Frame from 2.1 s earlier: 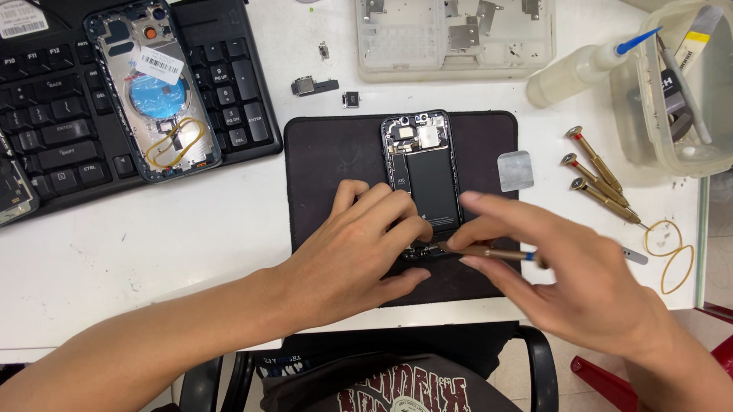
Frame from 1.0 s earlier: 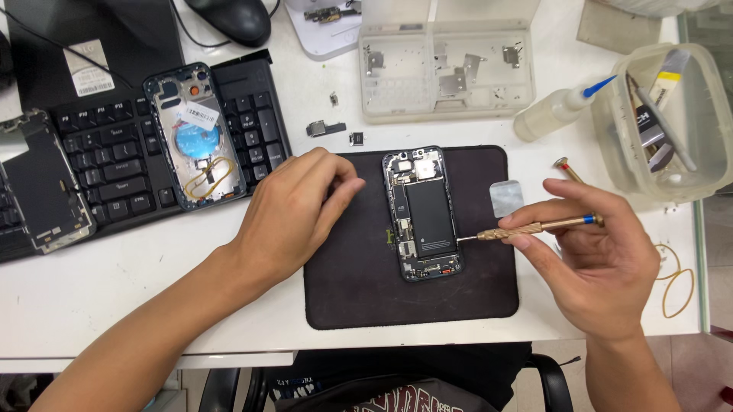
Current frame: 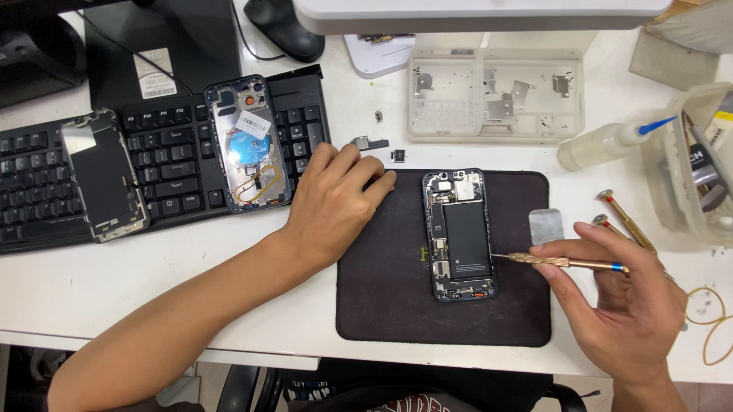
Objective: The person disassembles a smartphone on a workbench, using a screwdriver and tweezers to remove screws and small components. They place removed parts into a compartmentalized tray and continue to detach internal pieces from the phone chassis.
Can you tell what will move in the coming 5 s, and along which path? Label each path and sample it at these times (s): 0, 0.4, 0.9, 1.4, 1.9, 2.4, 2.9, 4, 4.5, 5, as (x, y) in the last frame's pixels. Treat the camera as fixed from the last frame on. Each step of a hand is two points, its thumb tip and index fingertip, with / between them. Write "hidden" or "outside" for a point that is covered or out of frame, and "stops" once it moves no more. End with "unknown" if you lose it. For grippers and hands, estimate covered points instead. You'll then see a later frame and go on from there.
rose-gold screwdriver with blue band: (561, 262) (576, 274) (470, 302) (462, 307) (465, 312) (467, 316) (467, 318) (516, 297) (559, 264) (557, 282)
left hand: (376, 185)/(387, 174) (378, 220)/(383, 197) (420, 307)/(429, 296) (422, 312)/(429, 300) (418, 310)/(422, 296) (422, 310)/(434, 293) (422, 309)/(415, 306) (444, 308)/(440, 292) (356, 202)/(365, 181) (357, 197)/(369, 173)
right hand: (551, 262)/(582, 221) (560, 273)/(619, 235) (471, 313)/(482, 284) (453, 331)/(466, 313) (492, 343)/(460, 310) (501, 352)/(458, 316) (485, 350)/(440, 301) (505, 306)/(516, 243) (543, 262)/(580, 204) (541, 278)/(597, 241)

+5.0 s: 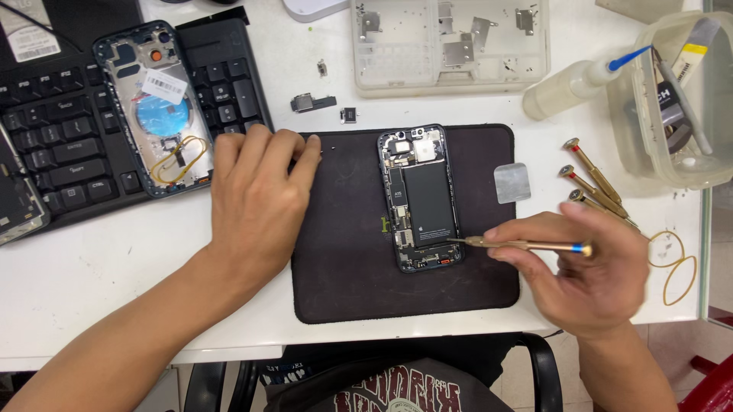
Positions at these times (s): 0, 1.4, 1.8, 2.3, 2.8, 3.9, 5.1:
rose-gold screwdriver with blue band: (525, 245) hidden hidden hidden hidden (495, 256) (535, 224)
left hand: (304, 166)/(315, 137) (401, 286)/(406, 273) (397, 287)/(402, 278) (394, 286)/(399, 277) (392, 287)/(398, 276) (424, 279)/(415, 267) (343, 150)/(343, 138)
right hand: (509, 242)/(568, 199) (485, 303)/(465, 290) (498, 316)/(452, 287) (490, 302)/(442, 267) (452, 306)/(422, 255) (483, 265)/(495, 197) (526, 221)/(561, 159)

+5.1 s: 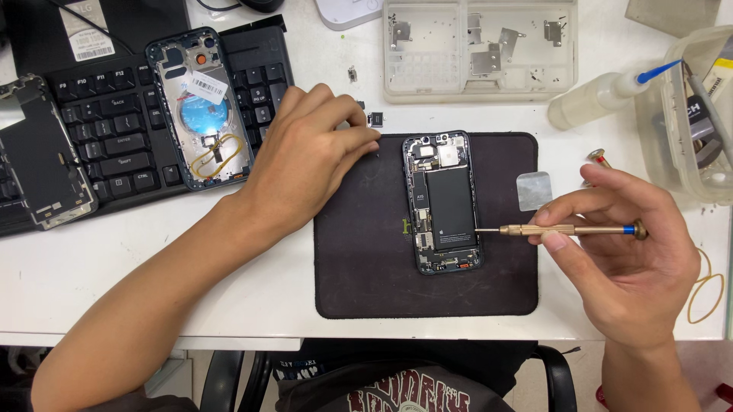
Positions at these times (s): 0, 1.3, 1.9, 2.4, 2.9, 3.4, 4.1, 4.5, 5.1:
rose-gold screwdriver with blue band: (561, 230) (490, 259) hidden hidden (557, 255) (510, 229) (583, 225) (624, 225) (612, 175)
left hand: (374, 151)/(375, 139) (426, 286)/(428, 278) (420, 282)/(428, 276) (420, 266)/(400, 246) (415, 279)/(405, 230) (427, 266)/(418, 233) (387, 154)/(379, 147) (380, 205)/(389, 187) (428, 289)/(413, 260)
right hand: (552, 226)/(591, 167) (486, 277)/(512, 255) (512, 303)/(470, 259) (510, 297)/(459, 246) (542, 263)/(554, 191) (498, 237)/(511, 166) (571, 224)/(618, 167) (628, 231)/(634, 223) (608, 216)/(596, 198)

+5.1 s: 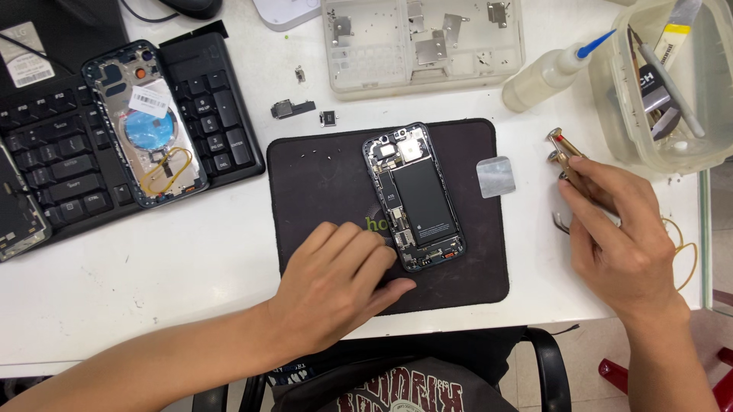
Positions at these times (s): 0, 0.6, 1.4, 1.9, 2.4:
rose-gold screwdriver with blue band: (576, 156) (590, 192) (583, 198) stops
brass screwdriver with dark band: (583, 189) (631, 200) (682, 208) (672, 250) (523, 233)
left hand: (406, 289)/(386, 262) (400, 238)/(373, 232) (384, 247)/(373, 230) (385, 253)/(374, 231) (393, 296)/(393, 245)
right hand: (578, 197)/(562, 181) (608, 219)/(619, 200) (638, 221)/(638, 187) (609, 265)/(609, 248) (539, 250)/(575, 203)

